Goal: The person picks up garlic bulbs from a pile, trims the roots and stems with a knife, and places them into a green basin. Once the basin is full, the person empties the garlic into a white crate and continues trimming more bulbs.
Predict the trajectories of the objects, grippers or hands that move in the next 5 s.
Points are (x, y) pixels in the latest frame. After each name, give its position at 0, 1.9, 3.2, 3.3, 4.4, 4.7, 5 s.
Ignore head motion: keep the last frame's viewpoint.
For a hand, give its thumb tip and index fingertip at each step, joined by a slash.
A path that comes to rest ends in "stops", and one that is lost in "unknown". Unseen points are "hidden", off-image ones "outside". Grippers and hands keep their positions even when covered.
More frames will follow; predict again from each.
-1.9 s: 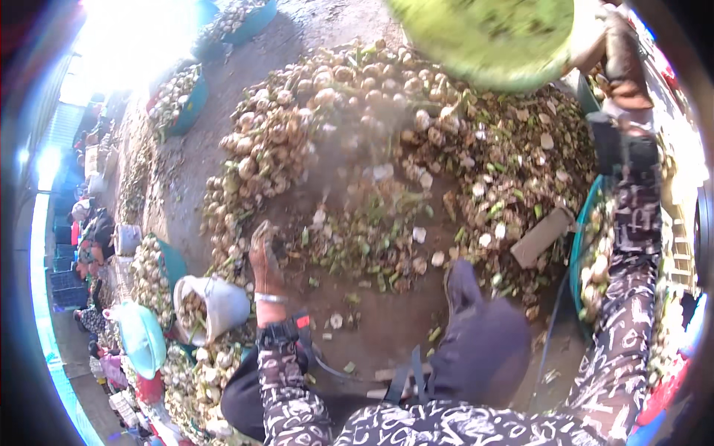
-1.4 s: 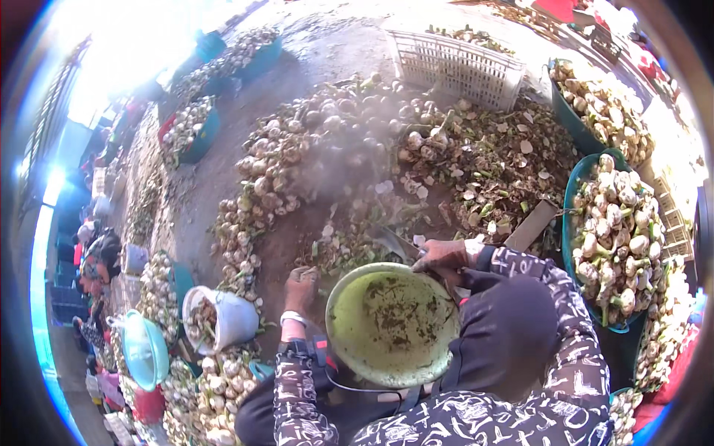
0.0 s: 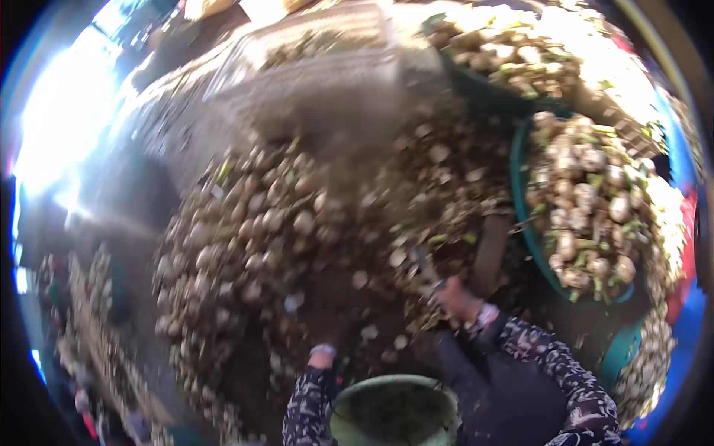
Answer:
knife: (426, 269) hidden (363, 341) (367, 337) (351, 344) (354, 373) (357, 399)
garlic bulb: hidden hidden (312, 359) (334, 377) (358, 400) (351, 388) (340, 402)
left hand: (350, 313)/(337, 303) (371, 356)/(355, 337) (332, 356)/(317, 346) (327, 358)/(322, 350) (365, 384)/(351, 365) (373, 376)/(348, 361) (364, 390)/(351, 376)
right hand: (426, 285)/(430, 285) (342, 150)/(338, 146) (381, 354)/(386, 347) (393, 353)/(398, 347) (366, 360)/(357, 362) (357, 376)/(363, 364) (390, 389)/(387, 377)

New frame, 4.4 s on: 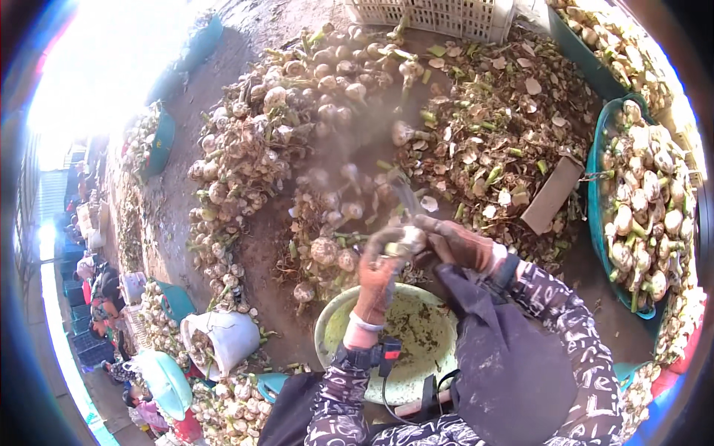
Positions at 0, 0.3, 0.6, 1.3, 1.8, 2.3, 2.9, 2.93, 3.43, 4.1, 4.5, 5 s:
knife: (408, 202) (399, 232) (389, 263) (444, 213) (415, 220) (387, 252) (431, 212) (427, 210) (424, 234) (363, 271) (386, 270) (419, 217)
garlic bulb: (408, 240) (397, 238) (383, 244) (369, 316) (385, 356) stops
garlic bulb: hidden hidden hidden hidden hidden (387, 238) (364, 259) (366, 260) (418, 354) stops
garlic bulb: (324, 250) (324, 250) (324, 250) (324, 250) (324, 250) (324, 250) (324, 250) (324, 250) (324, 250) (358, 251) (368, 264) (334, 257)
left hand: (405, 249)/(397, 226) (411, 251)/(391, 228) (398, 260)/(390, 241) (392, 300)/(385, 272) (361, 218)/(344, 205) (406, 247)/(392, 229) (349, 248)/(354, 240) (348, 249)/(354, 242) (348, 271)/(330, 239) (386, 260)/(358, 233) (378, 272)/(370, 253) (334, 271)/(348, 249)
right hand: (418, 221)/(403, 226) (399, 240)/(407, 233) (428, 264)/(429, 251) (445, 232)/(458, 227) (431, 235)/(439, 236) (417, 254)/(428, 242) (438, 231)/(445, 232) (434, 229)/(441, 230) (445, 250)/(444, 244) (395, 268)/(405, 250) (404, 262)/(411, 245) (431, 238)/(438, 235)

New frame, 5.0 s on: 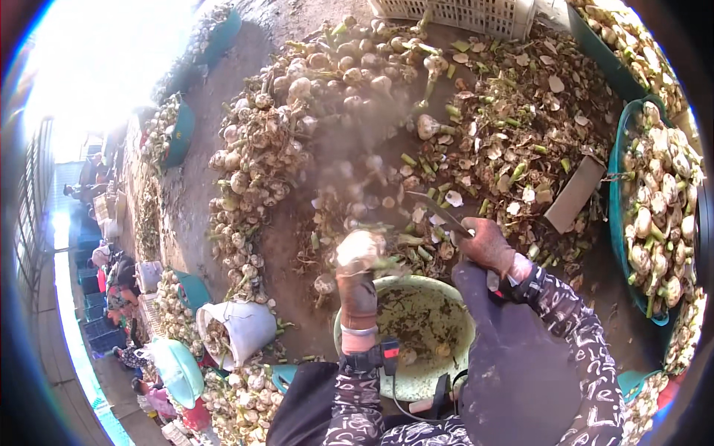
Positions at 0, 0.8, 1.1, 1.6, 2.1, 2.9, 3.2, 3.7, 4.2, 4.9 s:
knife: (442, 214) (446, 230) (428, 227) (418, 256) (440, 218) (429, 234) (408, 239) (394, 265) (422, 253) (455, 238)
garlic bulb: (358, 250) (386, 348) stops
garlic bulb: (372, 248) (372, 248) (378, 233) (394, 261) (380, 258) (407, 338) stops
garlic bulb: (325, 284) (325, 284) (325, 284) (325, 284) (325, 284) (327, 281) (347, 264) (385, 252) (386, 277) (406, 297)
left hand: (356, 264)/(371, 243) (382, 255)/(373, 226) (402, 245)/(389, 220) (415, 264)/(402, 244) (368, 246)/(372, 235) (335, 282)/(318, 274) (359, 265)/(347, 247) (409, 260)/(389, 244) (396, 279)/(380, 254) (400, 298)/(416, 281)
right hand: (453, 235)/(460, 233) (457, 248)/(462, 241) (447, 246)/(453, 244) (438, 247)/(445, 237) (450, 233)/(456, 234) (443, 252)/(448, 246) (420, 256)/(427, 248) (418, 264)/(425, 246) (456, 213)/(466, 206) (461, 250)/(459, 241)

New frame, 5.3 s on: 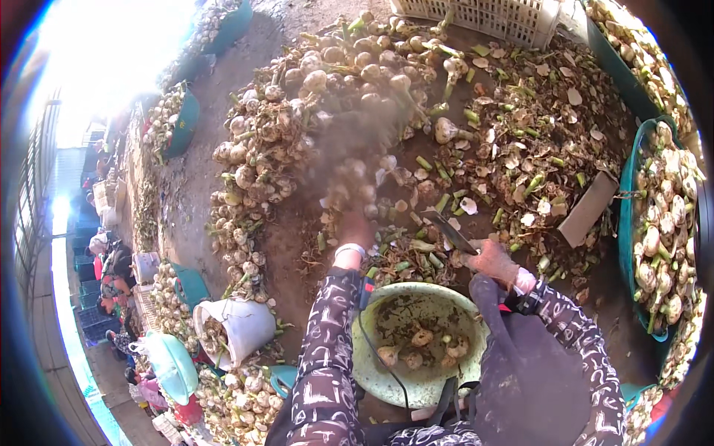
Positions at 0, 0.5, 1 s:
knife: (451, 232) (436, 206) (432, 238)
garlic bulb: hidden (383, 245) (408, 251)
left hand: (376, 218)/(363, 196) (385, 232)/(392, 228) (416, 265)/(407, 231)
right hand: (461, 255)/(465, 253) (450, 227)/(452, 225) (445, 260)/(450, 253)

